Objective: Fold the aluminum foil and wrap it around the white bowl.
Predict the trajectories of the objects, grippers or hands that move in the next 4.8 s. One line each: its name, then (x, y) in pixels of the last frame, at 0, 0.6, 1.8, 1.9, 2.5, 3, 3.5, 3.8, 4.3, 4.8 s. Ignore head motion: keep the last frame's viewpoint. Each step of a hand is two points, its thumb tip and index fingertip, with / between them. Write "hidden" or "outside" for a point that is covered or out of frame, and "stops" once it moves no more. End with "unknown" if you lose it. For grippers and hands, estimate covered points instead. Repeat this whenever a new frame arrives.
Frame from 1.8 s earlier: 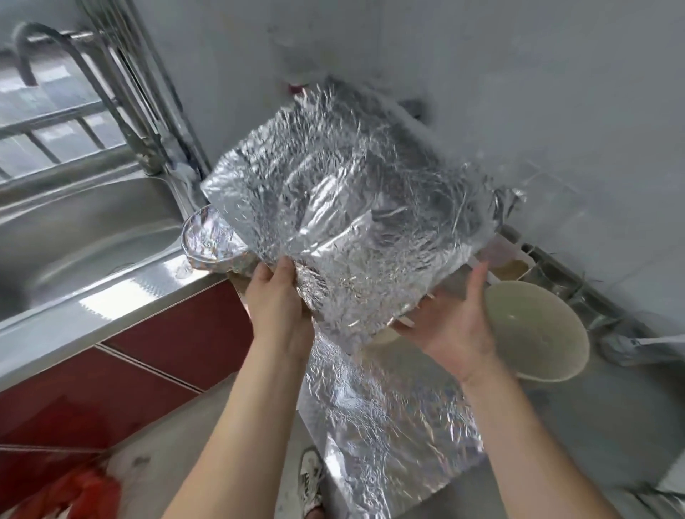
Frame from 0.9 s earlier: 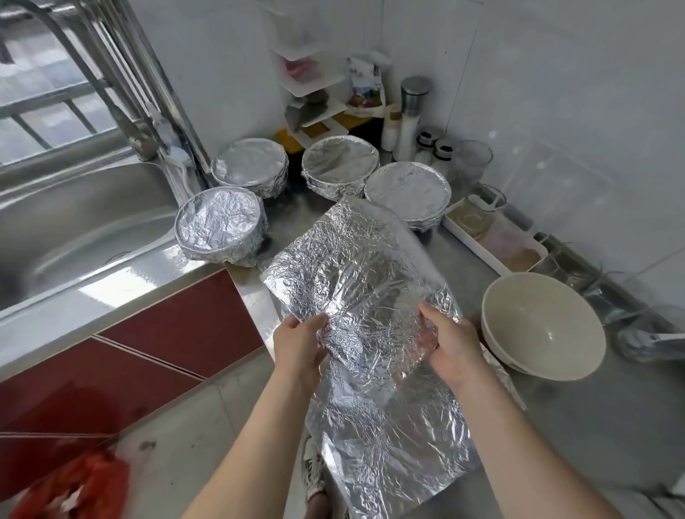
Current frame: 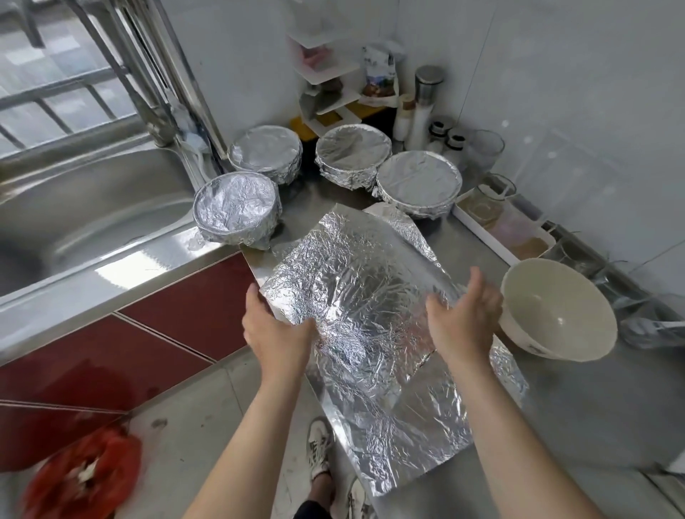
square aluminum foil sheet: (362, 300) (362, 290) (364, 284) (365, 283) (366, 285) (369, 280) (371, 279) (369, 280) (376, 284) (379, 283)
long aluminum foil sheet: (407, 405) (407, 405) (407, 405) (407, 405) (393, 386) (382, 375) (371, 375) (369, 383) (362, 377) (357, 377)
left hand: (312, 318)/(257, 286) (365, 342)/(368, 322) (352, 338)/(357, 327) (348, 337)/(354, 328) (366, 334)/(367, 328) (371, 330)/(368, 329) (341, 323)/(348, 319) (359, 329)/(363, 325) (352, 332)/(357, 325) (370, 327)/(369, 325)
right hand: (434, 292)/(474, 265) (378, 337)/(375, 320) (391, 332)/(384, 326) (388, 330)/(384, 327) (383, 335)/(382, 328) (374, 330)/(376, 329) (354, 328)/(354, 328) (373, 331)/(375, 328) (373, 327)/(373, 325) (376, 328)/(379, 326)

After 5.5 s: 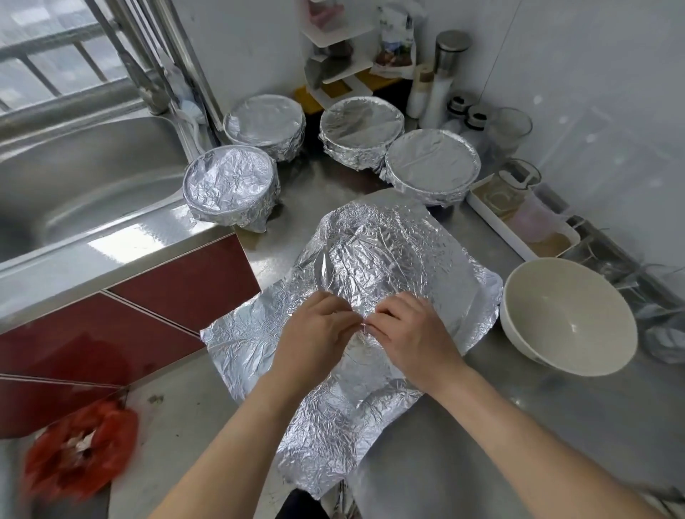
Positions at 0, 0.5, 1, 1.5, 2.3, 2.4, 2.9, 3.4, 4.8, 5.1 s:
long aluminum foil sheet: (340, 372) (334, 368) (332, 369) (332, 370) (334, 369) (334, 369) (334, 369) (334, 369) (329, 357) (332, 359)
left hand: (365, 323)/(361, 320) (333, 311)/(339, 309) (345, 316)/(354, 308) (352, 319)/(366, 312) (350, 316)/(359, 305) (369, 320)/(375, 314) (363, 318)/(364, 312) (357, 307)/(365, 300) (385, 318)/(385, 308) (364, 313)/(376, 306)
right hand: (372, 327)/(372, 324) (374, 331)/(377, 322) (369, 322)/(369, 321) (383, 317)/(379, 310) (441, 300)/(456, 269) (401, 308)/(399, 290) (385, 323)/(387, 317) (435, 298)/(471, 281) (405, 317)/(397, 309) (409, 302)/(401, 312)

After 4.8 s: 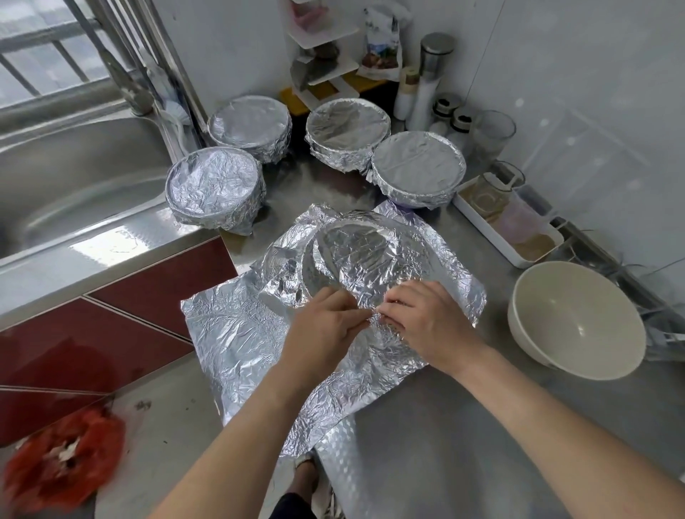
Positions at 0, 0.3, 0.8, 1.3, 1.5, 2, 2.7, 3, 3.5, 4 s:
square aluminum foil sheet: (366, 270) (373, 271) (380, 285) (383, 284) (383, 285) (390, 282) (382, 283) stops
long aluminum foil sheet: (315, 362) (317, 364) (318, 368) (318, 368) (318, 368) (322, 367) (315, 350) (311, 349) (315, 338) (316, 327)
left hand: (370, 321)/(371, 312) (350, 317)/(361, 310) (333, 327)/(348, 317) (348, 331)/(356, 323) (344, 329)/(354, 322) (372, 323)/(371, 318) (378, 333)/(376, 328) (372, 345)/(369, 338) (368, 331)/(365, 330) (339, 320)/(344, 312)
right hand: (391, 320)/(383, 312) (394, 306)/(386, 315) (361, 332)/(357, 334) (380, 343)/(381, 336) (382, 342)/(381, 336) (382, 320)/(382, 323) (383, 336)/(382, 328) (379, 351)/(384, 342) (399, 325)/(390, 335) (353, 331)/(356, 320)

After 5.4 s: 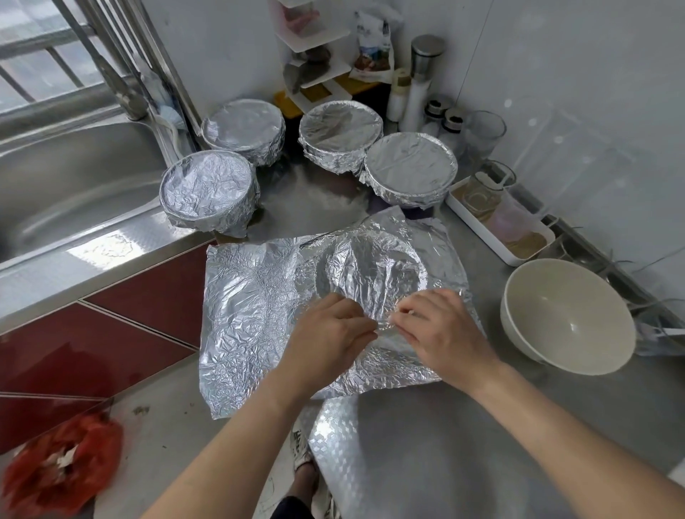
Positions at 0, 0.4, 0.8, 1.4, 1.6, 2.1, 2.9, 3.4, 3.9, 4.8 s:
square aluminum foil sheet: (371, 280) (372, 279) (359, 284) (364, 289) (361, 291) (359, 292) (360, 285) (347, 285) (358, 284) (353, 281)
long aluminum foil sheet: (305, 325) (302, 326) (296, 331) (302, 327) (300, 330) (300, 339) (291, 344) (286, 350) (295, 342) (298, 335)
left hand: (377, 330)/(374, 326) (380, 323)/(375, 322) (384, 327)/(377, 332) (342, 277)/(335, 244) (337, 281)/(329, 252) (320, 258)/(316, 252) (315, 293)/(308, 288) (344, 327)/(335, 332) (378, 274)/(373, 244) (409, 273)/(398, 234)
right hand: (403, 331)/(395, 323) (415, 309)/(404, 319) (413, 310)/(399, 313) (401, 277)/(412, 246) (397, 278)/(406, 246) (420, 272)/(416, 279) (394, 231)/(386, 228) (341, 235)/(327, 224) (417, 278)/(394, 243) (412, 284)/(396, 255)

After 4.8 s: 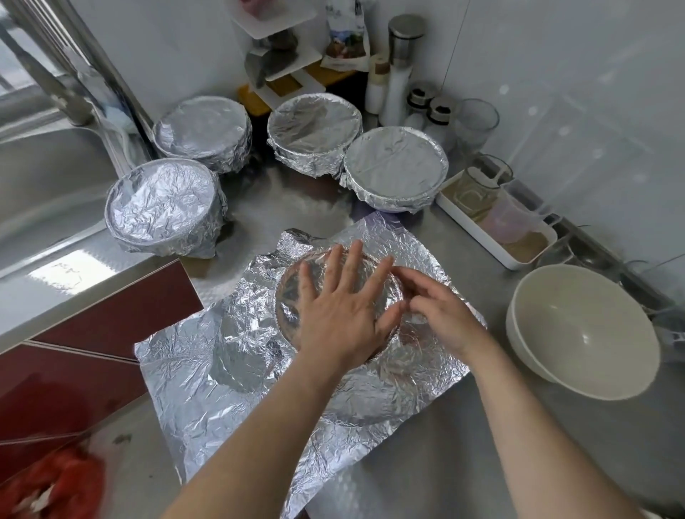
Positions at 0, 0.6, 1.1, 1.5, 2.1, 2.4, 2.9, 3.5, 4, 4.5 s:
square aluminum foil sheet: (340, 306) (342, 307) (343, 310) (344, 307) (347, 314) (348, 314) (357, 314) (358, 323) (353, 332) (355, 335)
long aluminum foil sheet: (278, 381) (279, 387) (279, 387) (280, 392) (274, 399) (274, 397) (281, 387) (280, 392) (278, 400) (279, 400)
left hand: (404, 296)/(389, 248) (403, 295)/(386, 248) (368, 274)/(352, 230) (310, 280)/(307, 252) (377, 324)/(356, 283) (390, 347)/(366, 308) (349, 248)/(344, 254) (341, 251)/(341, 256) (296, 278)/(298, 282) (330, 262)/(332, 262)
right hand: (408, 303)/(387, 272) (410, 308)/(396, 281) (408, 287)/(409, 266) (397, 283)/(397, 266) (388, 264)/(382, 247) (385, 267)/(381, 255) (366, 250)/(373, 264) (372, 254)/(373, 260) (321, 268)/(320, 264) (387, 274)/(384, 255)

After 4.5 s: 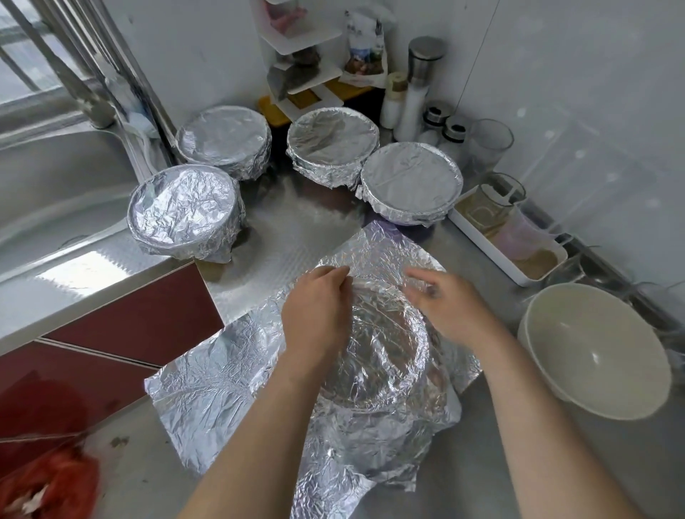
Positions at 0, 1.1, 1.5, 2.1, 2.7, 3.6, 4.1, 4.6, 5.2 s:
square aluminum foil sheet: (369, 345) (386, 328) (388, 328) (387, 328) (385, 325) (349, 319) (346, 312) (347, 330) (349, 327)
long aluminum foil sheet: (294, 407) (355, 419) (360, 413) (370, 406) (373, 406) (375, 427) stops
left hand: (348, 272)/(349, 272) (330, 292)/(325, 265) (345, 269)/(350, 275) (350, 272)/(347, 245) (352, 264)/(365, 269) (277, 321)/(281, 304) (279, 330)/(270, 299) (349, 392)/(331, 361) (358, 294)/(344, 263)
right hand: (403, 286)/(400, 267) (378, 260)/(372, 246) (381, 265)/(379, 265) (372, 263)/(359, 261) (374, 264)/(359, 259) (408, 282)/(403, 259) (410, 318)/(414, 337) (390, 276)/(381, 261) (401, 291)/(406, 271)

